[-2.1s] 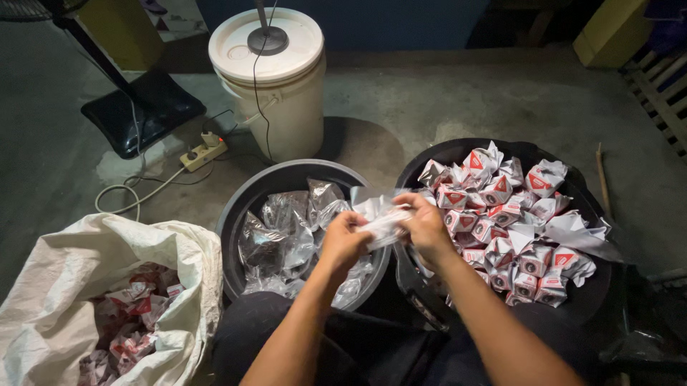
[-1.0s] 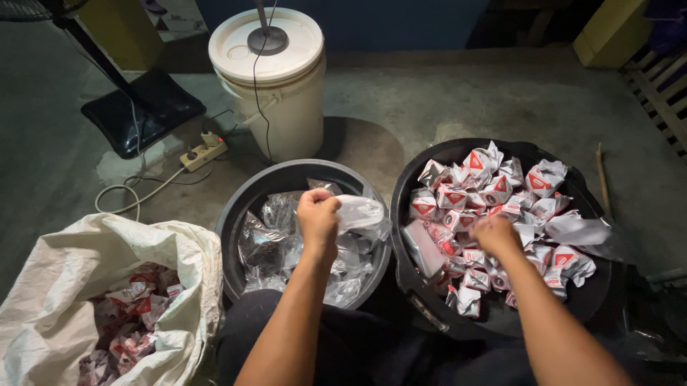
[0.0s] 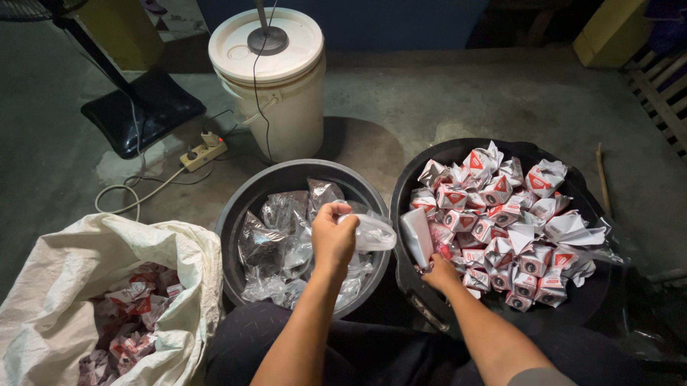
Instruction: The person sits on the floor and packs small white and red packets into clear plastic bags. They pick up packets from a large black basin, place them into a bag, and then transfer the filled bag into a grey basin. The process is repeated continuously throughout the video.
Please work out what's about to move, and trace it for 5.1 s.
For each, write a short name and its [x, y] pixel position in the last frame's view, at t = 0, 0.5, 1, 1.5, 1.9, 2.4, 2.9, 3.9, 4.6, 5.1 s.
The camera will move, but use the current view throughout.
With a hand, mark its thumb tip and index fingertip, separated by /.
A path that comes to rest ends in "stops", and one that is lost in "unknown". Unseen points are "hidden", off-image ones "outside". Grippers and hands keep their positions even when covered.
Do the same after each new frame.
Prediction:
clear plastic bag: [371, 233] [371, 235] [372, 230] [379, 220] [383, 238] [380, 239] [373, 244] [360, 191] [367, 211] [372, 227]
white and red paper packet: hidden hidden [443, 280] [424, 201] [398, 218] [412, 211] [419, 216] [398, 224] [405, 182] [415, 197]
flat pack of plastic bags: [416, 237] [418, 236] [424, 257] stops
left hand: [355, 219]/[350, 207] [353, 223]/[349, 212] [357, 218]/[351, 207] [382, 208]/[373, 193] [393, 213]/[396, 216] [364, 205]/[373, 212] [368, 214]/[372, 213] [375, 207]/[378, 208] [393, 205]/[397, 187] [338, 179]/[341, 186]
right hand: [416, 273]/[429, 256] [417, 270]/[432, 255] [440, 287]/[441, 283] [436, 210]/[423, 187] [390, 246]/[405, 191] [420, 237]/[428, 188] [434, 245]/[434, 199] [389, 248]/[419, 217] [402, 220]/[417, 195] [434, 231]/[438, 189]

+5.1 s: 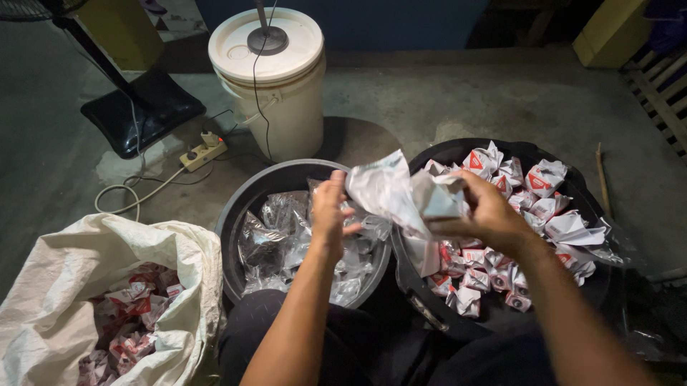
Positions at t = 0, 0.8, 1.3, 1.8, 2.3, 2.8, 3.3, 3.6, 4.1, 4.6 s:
clear plastic bag: [370, 225] [371, 220] [384, 226] [390, 230] [391, 232] [390, 234] [392, 233] [390, 238] [384, 233] [380, 227]
white and red paper packet: [413, 195] [430, 197] [413, 210] [420, 212] [418, 212] [414, 215] [418, 214] [411, 215] [408, 212] [424, 199]
left hand: [336, 177]/[339, 184] [369, 198]/[340, 194] [398, 221]/[389, 220] [387, 220]/[383, 221] [380, 216]/[380, 219] [376, 217]/[377, 219] [380, 216]/[379, 217] [377, 217]/[378, 219] [371, 220]/[371, 222] [363, 219]/[365, 221]
right hand: [432, 229]/[436, 187] [447, 229]/[454, 188] [410, 242]/[425, 201] [415, 238]/[436, 197] [411, 235]/[432, 195] [404, 235]/[426, 197] [410, 237]/[425, 200] [407, 236]/[423, 198] [407, 234]/[421, 197] [431, 213]/[443, 187]

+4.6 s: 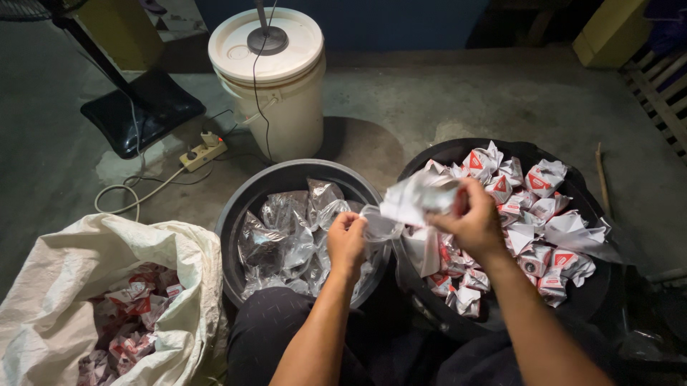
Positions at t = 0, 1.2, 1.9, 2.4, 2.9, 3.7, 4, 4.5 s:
clear plastic bag: [380, 227] [349, 215] [329, 214] [366, 235] [378, 240] [360, 225] [366, 224] [363, 233]
white and red paper packet: [424, 199] [412, 212] [125, 337] stops
left hand: [364, 219]/[366, 222] [329, 212]/[328, 212] [311, 214]/[309, 212] [356, 221]/[354, 220] [370, 233]/[371, 230] [351, 219]/[346, 210] [348, 224]/[343, 212] [345, 229]/[340, 216]
right hand: [431, 214]/[444, 187] [393, 197]/[402, 226] [143, 255]/[142, 199] [375, 224]/[377, 221] [395, 238]/[400, 235] [470, 285]/[474, 285] [461, 307]/[450, 281] [468, 294]/[466, 287]

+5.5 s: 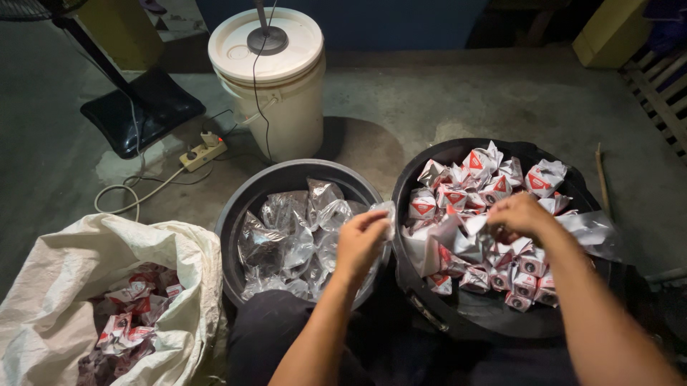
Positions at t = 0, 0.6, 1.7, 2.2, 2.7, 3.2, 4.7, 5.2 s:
clear plastic bag: [381, 222] [388, 238] [373, 232] [375, 231] [389, 231] [390, 239] [386, 242] [383, 242]
white and red paper packet: [472, 227] [406, 211] [438, 199] [425, 228] [438, 223] [431, 218] [416, 218] [411, 216]
left hand: [387, 224]/[386, 216] [404, 213]/[405, 213] [364, 203]/[368, 208] [370, 206]/[371, 204] [384, 203]/[386, 200] [385, 203]/[386, 201] [378, 210]/[379, 209] [370, 208]/[374, 208]
right hand: [492, 221]/[489, 222] [404, 250]/[422, 182] [466, 235]/[466, 186] [454, 242]/[444, 210] [430, 247]/[457, 208] [419, 247]/[438, 198] [409, 244]/[427, 198] [406, 239]/[423, 192]

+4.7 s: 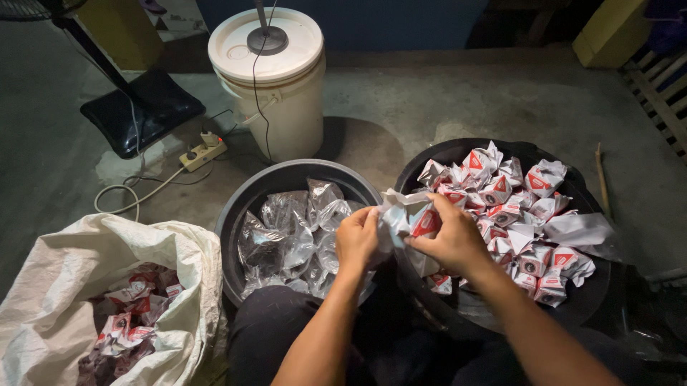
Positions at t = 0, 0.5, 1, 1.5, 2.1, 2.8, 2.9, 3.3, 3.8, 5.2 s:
clear plastic bag: [383, 241] [380, 241] [379, 245] [379, 243] [379, 241] [336, 225] [332, 224] [321, 235] [323, 235] [264, 209]
white and red paper packet: [412, 217] [408, 215] [406, 216] [397, 217] [421, 201] [112, 256] [154, 301] stops
left hand: [376, 209]/[377, 209] [368, 207]/[371, 208] [366, 208]/[370, 208] [385, 217]/[387, 222] [370, 214]/[373, 214] [317, 211]/[320, 210] [310, 212]/[315, 210] [308, 208]/[315, 207] [324, 244]/[320, 209] [281, 239]/[278, 225]
right hand: [406, 243]/[424, 197] [403, 238]/[420, 191] [400, 235]/[424, 189] [396, 240]/[401, 197] [410, 207]/[411, 188] [94, 286]/[115, 212] [96, 266]/[112, 180] [322, 256]/[316, 222] [324, 223]/[334, 217] [423, 262]/[424, 252]

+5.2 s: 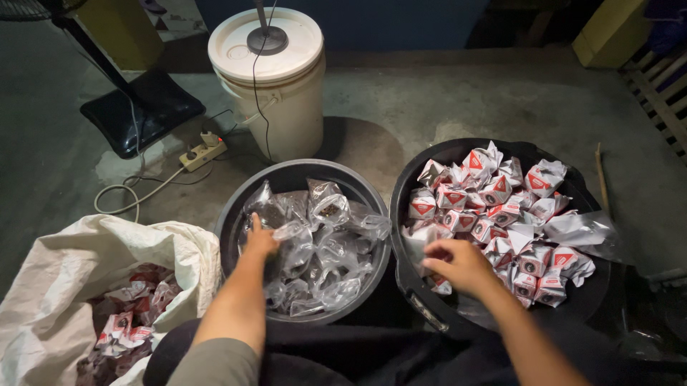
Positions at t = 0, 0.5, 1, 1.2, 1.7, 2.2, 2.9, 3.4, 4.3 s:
clear plastic bag: hidden hidden hidden hidden [421, 246] [452, 254] [413, 243] [376, 220] [393, 233]
left hand: [282, 242]/[278, 228] [284, 232]/[276, 222] [374, 289]/[368, 263] [395, 316]/[385, 289] [406, 306]/[397, 290] [442, 239]/[438, 204] [393, 223]/[392, 219] [369, 207]/[365, 207] [372, 223]/[368, 219]
right hand: [424, 264]/[425, 254] [447, 272]/[448, 264] [431, 249]/[424, 234] [421, 252]/[420, 248] [414, 234]/[417, 232] [465, 233]/[457, 232] [466, 311]/[474, 279] [437, 334]/[447, 308] [389, 282]/[407, 266]

